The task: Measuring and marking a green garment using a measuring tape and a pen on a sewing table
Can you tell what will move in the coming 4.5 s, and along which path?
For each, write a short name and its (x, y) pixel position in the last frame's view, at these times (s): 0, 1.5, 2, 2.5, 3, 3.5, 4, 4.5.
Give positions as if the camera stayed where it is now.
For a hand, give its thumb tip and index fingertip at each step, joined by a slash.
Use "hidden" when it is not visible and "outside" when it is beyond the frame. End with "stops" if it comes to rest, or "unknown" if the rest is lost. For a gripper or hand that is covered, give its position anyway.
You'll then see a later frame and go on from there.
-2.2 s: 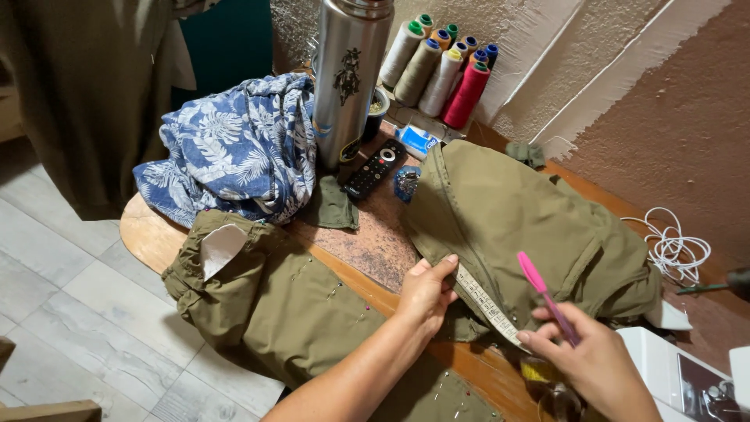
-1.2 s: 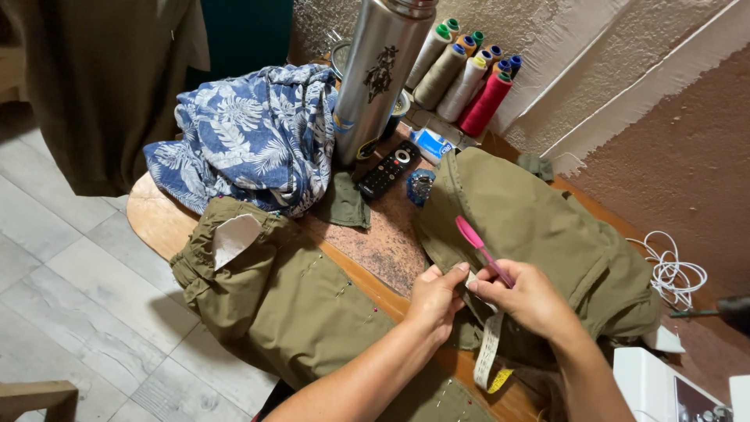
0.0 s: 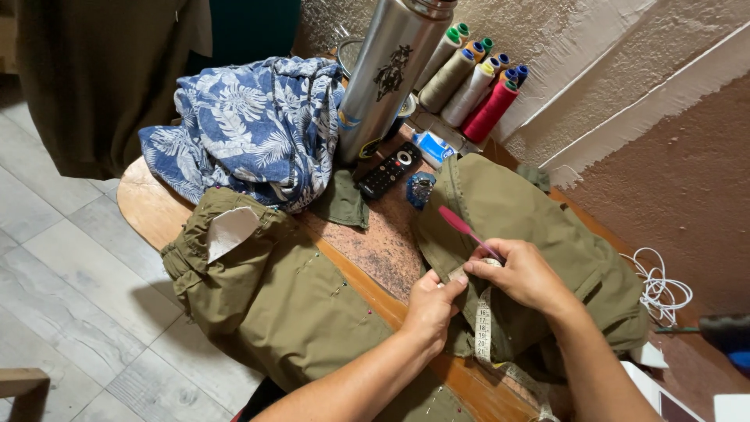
pink pen: (470, 232) (455, 234) (466, 226) (466, 224) (465, 225) (462, 224) (461, 225) (454, 240)
left hand: (468, 277)/(463, 264) (457, 285)/(442, 288) (454, 286)/(439, 289) (455, 285)/(440, 288) (465, 297)/(460, 279) (463, 283)/(461, 275) stops

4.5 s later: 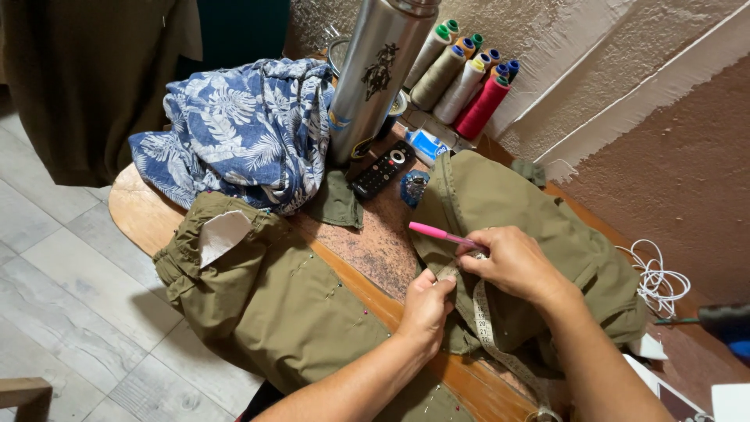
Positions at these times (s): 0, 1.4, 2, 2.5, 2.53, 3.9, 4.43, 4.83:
pink pen: (448, 237) (510, 348) outside outside outside outside outside outside
yellow and white measuring tape: (484, 332) outside outside outside outside outside outside outside
left hand: (457, 280)/(457, 271) (482, 376)/(482, 383) (425, 383)/(422, 389) (431, 374)/(424, 376) (431, 375)/(424, 377) (434, 381)/(427, 365) (441, 380)/(428, 385) outside/(420, 380)
right hand: (465, 261)/(462, 256) (494, 382)/(496, 384) outside outside outside outside outside outside

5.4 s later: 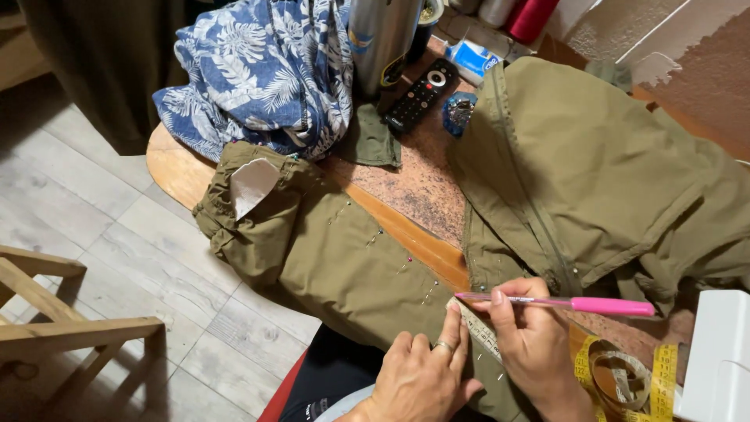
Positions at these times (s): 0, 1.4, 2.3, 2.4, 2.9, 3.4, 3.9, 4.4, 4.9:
pink pen: (555, 302) (478, 302) (435, 246) (434, 246) (428, 248) stops
yellow and white measuring tape: (615, 377) (624, 377) (504, 311) stops
left hand: (474, 384)/(463, 319) (471, 389)/(461, 326) (458, 355)/(440, 322) (456, 352)/(443, 313) (456, 352)/(439, 301) (457, 350)/(439, 301) (455, 352)/(435, 301) (456, 350)/(442, 303) (457, 350)/(440, 303)
right hand: (495, 296)/(499, 293) (484, 339)/(504, 338) (456, 272)/(450, 275) (455, 274)/(453, 274) (451, 277)/(454, 269) (452, 278)/(456, 270) (450, 276)/(459, 270) stops

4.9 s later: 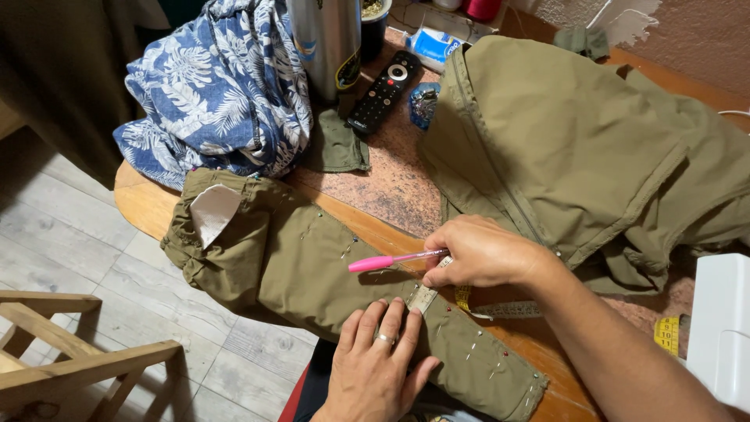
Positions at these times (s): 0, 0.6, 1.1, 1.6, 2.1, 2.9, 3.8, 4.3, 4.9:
pink pen: (397, 259) (398, 256) (401, 254) (402, 254) (401, 254) (413, 260) (623, 295) (603, 243) (595, 244)
yellow and white measuring tape: (477, 311) (478, 310) (479, 309) (483, 307) (482, 308) (494, 312) (593, 329) (592, 311) (591, 323)
left hand: (438, 356)/(416, 311) (429, 358)/(419, 314) (429, 358)/(409, 345) (437, 365)/(431, 327) (444, 363)/(430, 325) (441, 365)/(430, 326) (559, 329)/(559, 295) (490, 207)/(487, 212) (487, 206)/(480, 210)
right hand: (428, 282)/(438, 274) (430, 280)/(443, 272) (433, 281)/(445, 272) (438, 278)/(442, 271) (437, 279)/(440, 271) (444, 285)/(451, 279) (588, 299)/(592, 297) (583, 283)/(585, 290) (576, 287)/(571, 279)

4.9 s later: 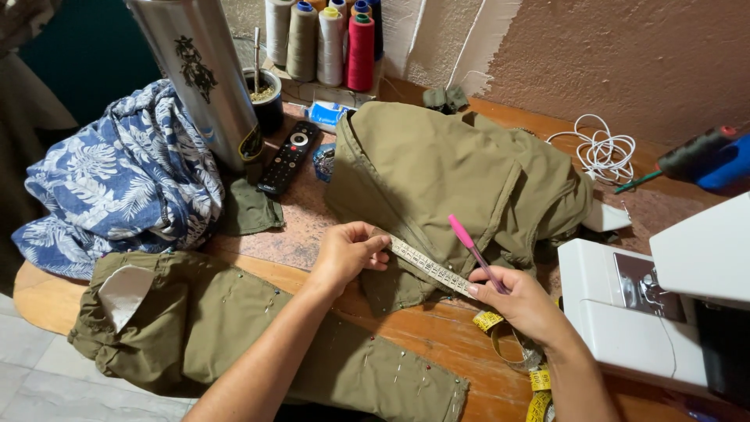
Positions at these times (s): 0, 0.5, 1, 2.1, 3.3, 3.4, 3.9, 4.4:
pink pen: (477, 252) (472, 253) (487, 251) (444, 218) (378, 204) (369, 209) (348, 195) (349, 196)
yellow and white measuring tape: (487, 319) (485, 319) (481, 311) (433, 265) (416, 277) stops
left hand: (388, 238)/(383, 242) (388, 238)/(383, 243) (386, 238)/(382, 244) (375, 238)/(381, 248) (406, 295)/(397, 256) (402, 297)/(398, 257) (424, 302)/(402, 258) (425, 307)/(403, 259)
right hand: (470, 291)/(468, 285) (464, 287)/(468, 291) (479, 286)/(490, 294) (439, 259)/(452, 246) (399, 220)/(404, 223) (390, 219)/(392, 222) (370, 226)/(372, 214) (371, 229)/(375, 216)

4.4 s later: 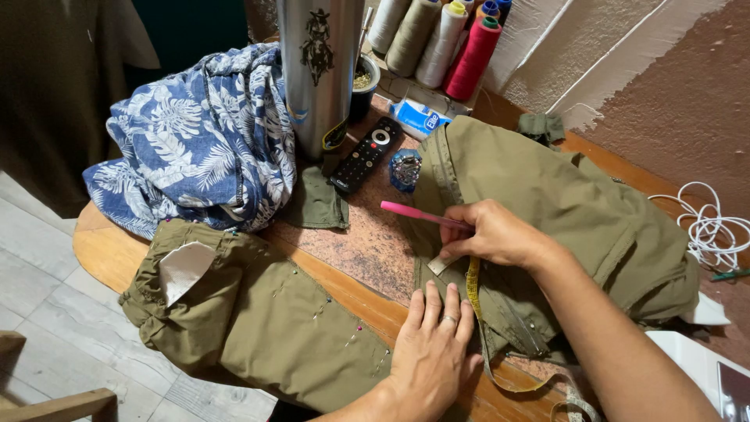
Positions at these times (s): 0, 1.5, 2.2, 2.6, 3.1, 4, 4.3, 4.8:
pink pen: (427, 217) (424, 221) (430, 230) (458, 253) (398, 307) (419, 340) (476, 366) outside
yellow and white measuring tape: (480, 328) (481, 329) (488, 358) (526, 393) (472, 405) (462, 394) (511, 418) outside
left hand: (479, 360)/(466, 300) (485, 359)/(467, 295) (483, 358)/(466, 296) (444, 365)/(447, 330) outside outside/(346, 420) outside outside
right hand: (442, 260)/(450, 246) (455, 251)/(451, 241) (465, 257)/(462, 248) (481, 297)/(480, 285) (426, 344)/(434, 335) (454, 378)/(462, 362) (512, 408)/(526, 388) outside

